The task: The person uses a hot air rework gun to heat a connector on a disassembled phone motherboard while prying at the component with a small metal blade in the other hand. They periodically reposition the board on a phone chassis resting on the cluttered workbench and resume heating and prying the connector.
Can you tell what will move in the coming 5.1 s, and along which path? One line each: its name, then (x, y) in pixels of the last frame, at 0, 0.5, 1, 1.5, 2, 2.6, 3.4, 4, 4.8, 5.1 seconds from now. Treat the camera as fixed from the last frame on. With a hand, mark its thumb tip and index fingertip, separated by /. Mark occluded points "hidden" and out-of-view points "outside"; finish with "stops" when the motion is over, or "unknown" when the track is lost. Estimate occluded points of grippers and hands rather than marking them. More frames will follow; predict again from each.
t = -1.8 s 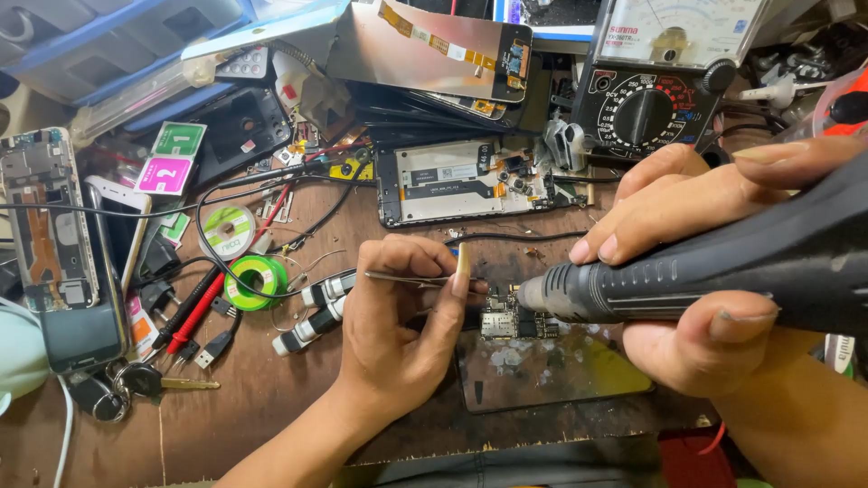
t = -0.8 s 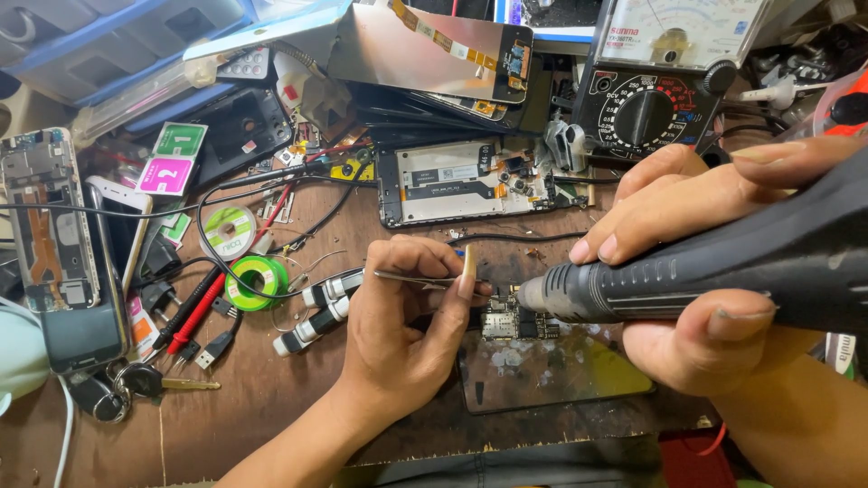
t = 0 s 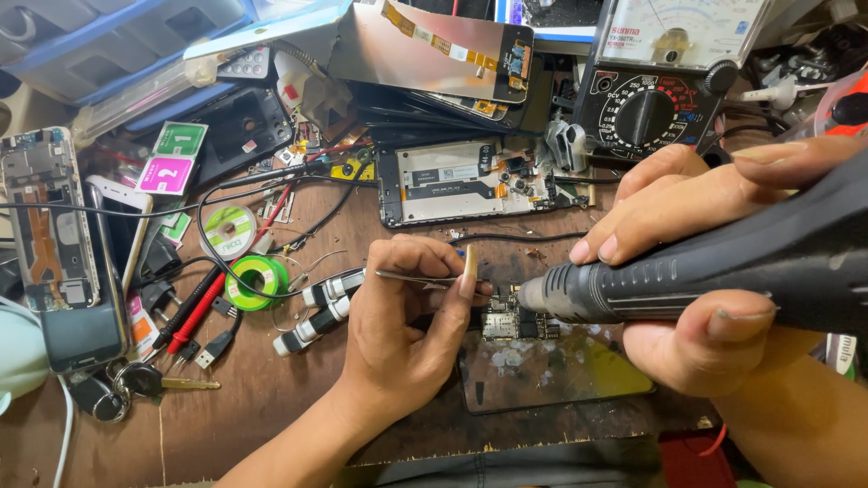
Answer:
right hand: (740, 306)/(739, 177) (742, 310)/(739, 174) (747, 315)/(731, 175) (752, 315)/(721, 180) (755, 311)/(723, 181) (752, 311)/(736, 172) (741, 305)/(686, 188) (738, 298)/(723, 176) (737, 296)/(737, 167) (739, 298)/(732, 174)

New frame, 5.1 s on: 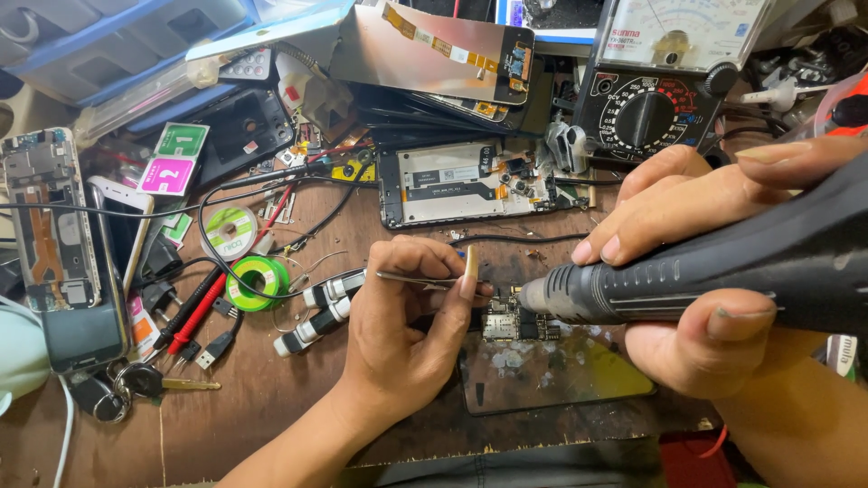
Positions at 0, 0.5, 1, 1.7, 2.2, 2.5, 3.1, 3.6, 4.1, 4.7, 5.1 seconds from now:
black hot air rework gun: (719, 271) (718, 271) (721, 273) (718, 273) (720, 273) (721, 272) (724, 272) (723, 271) (722, 272) (728, 274) (735, 282)
thin metal tweezers: (433, 282) (430, 282) (425, 282) (431, 281) (431, 281) (430, 280) (431, 282) (433, 282) (433, 282) (425, 281) (397, 281)
left hand: (467, 284)/(437, 278) (466, 284)/(436, 277) (460, 286)/(432, 277) (464, 285)/(437, 276) (464, 285)/(438, 276) (464, 285)/(437, 276) (466, 286)/(436, 279) (467, 287)/(441, 278) (467, 287)/(440, 278) (463, 284)/(432, 277) (437, 286)/(396, 274)
right hand: (738, 299)/(731, 176) (735, 297)/(705, 185) (742, 300)/(686, 202) (750, 307)/(748, 173) (742, 300)/(743, 179) (740, 300)/(727, 180) (744, 300)/(749, 180) (735, 297)/(750, 179) (744, 300)/(754, 178) (756, 310)/(719, 183) (755, 308)/(772, 178)

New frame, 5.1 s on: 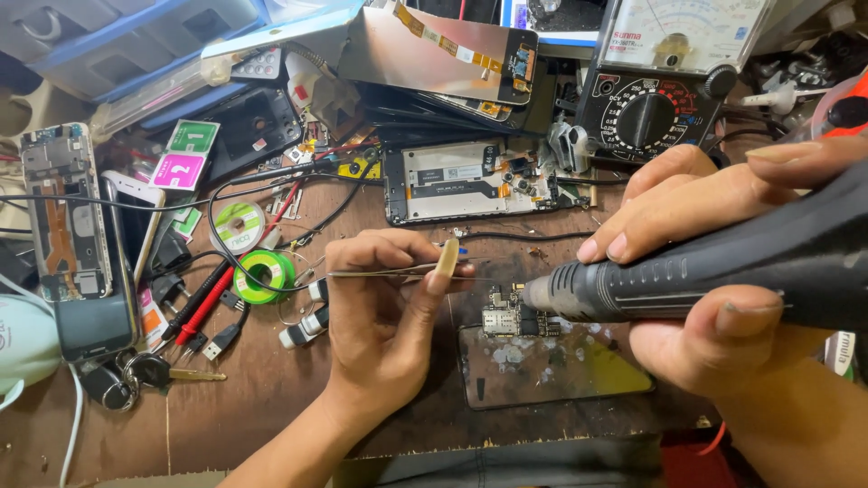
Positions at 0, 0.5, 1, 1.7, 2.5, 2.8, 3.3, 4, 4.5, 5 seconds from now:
black hot air rework gun: (724, 270) (726, 270) (697, 262) (702, 266) stops
thin metal tweezers: (400, 274) (383, 287) (426, 293) (440, 291) stops
left hand: (439, 279)/(399, 266) (417, 288)/(387, 280) (447, 288)/(437, 297) (454, 291)/(441, 289) stops
right hand: (742, 293)/(760, 172) (742, 299)/(755, 187) (748, 314)/(752, 170) (736, 300)/(744, 181) (738, 296)/(744, 179) (735, 293)/(742, 177) (738, 300)/(732, 179) (740, 301)/(750, 171) (736, 300)/(726, 181) (739, 297)/(746, 176)

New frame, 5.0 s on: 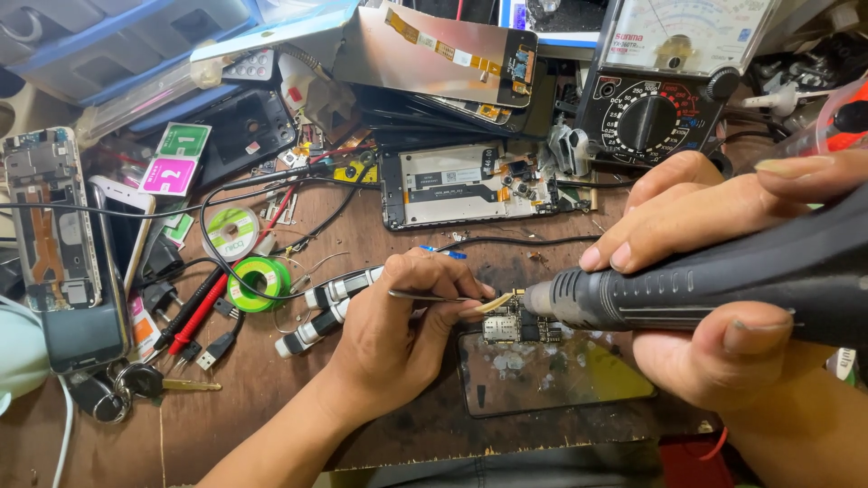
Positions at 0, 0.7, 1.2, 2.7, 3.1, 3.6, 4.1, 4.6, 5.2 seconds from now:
black hot air rework gun: (723, 282) (729, 284) (739, 287) hidden hidden hidden (811, 347) (723, 295) (712, 300)
thin metal tweezers: (445, 298) (434, 296) (437, 294) (409, 300) (423, 301) (410, 308) (413, 328) (426, 322) (406, 310)
left hand: (461, 298)/(442, 298) (460, 296)/(440, 300) (459, 294)/(440, 288) (432, 299)/(416, 298) (442, 302)/(428, 300) (429, 309)/(412, 303) (439, 332)/(423, 318) (452, 320)/(431, 315) (445, 306)/(417, 303)

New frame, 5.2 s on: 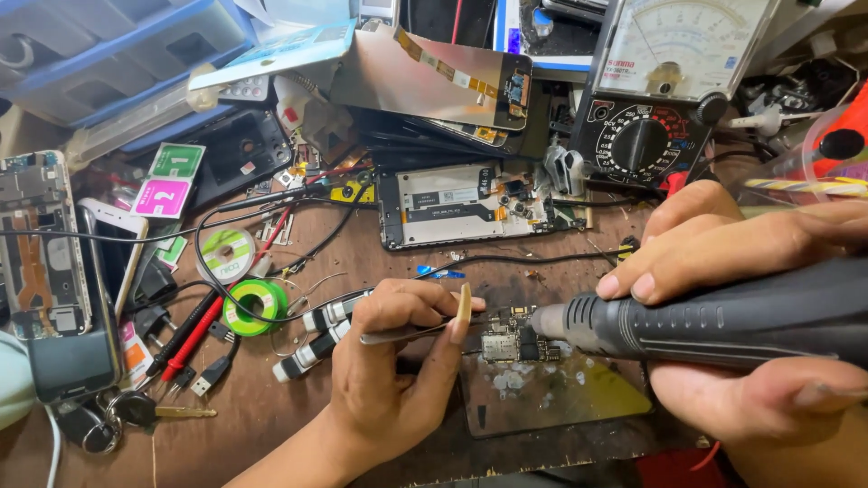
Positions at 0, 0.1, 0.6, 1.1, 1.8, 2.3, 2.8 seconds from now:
black hot air rework gun: (726, 325) (720, 325) (708, 327) stops
thin metal tweezers: (418, 332) (421, 331) (429, 335) (431, 330) (437, 329) stops
left hand: (456, 328)/(429, 326) (456, 327)/(431, 325) (468, 330)/(441, 328) (468, 326)/(445, 324) (470, 326)/(451, 321) stops
right hand: (836, 389)/(759, 218) (834, 402)/(781, 203) (811, 403)/(661, 308) (803, 405)/(657, 301) (804, 406)/(653, 301) (808, 419)/(651, 303) (804, 413)/(653, 301)

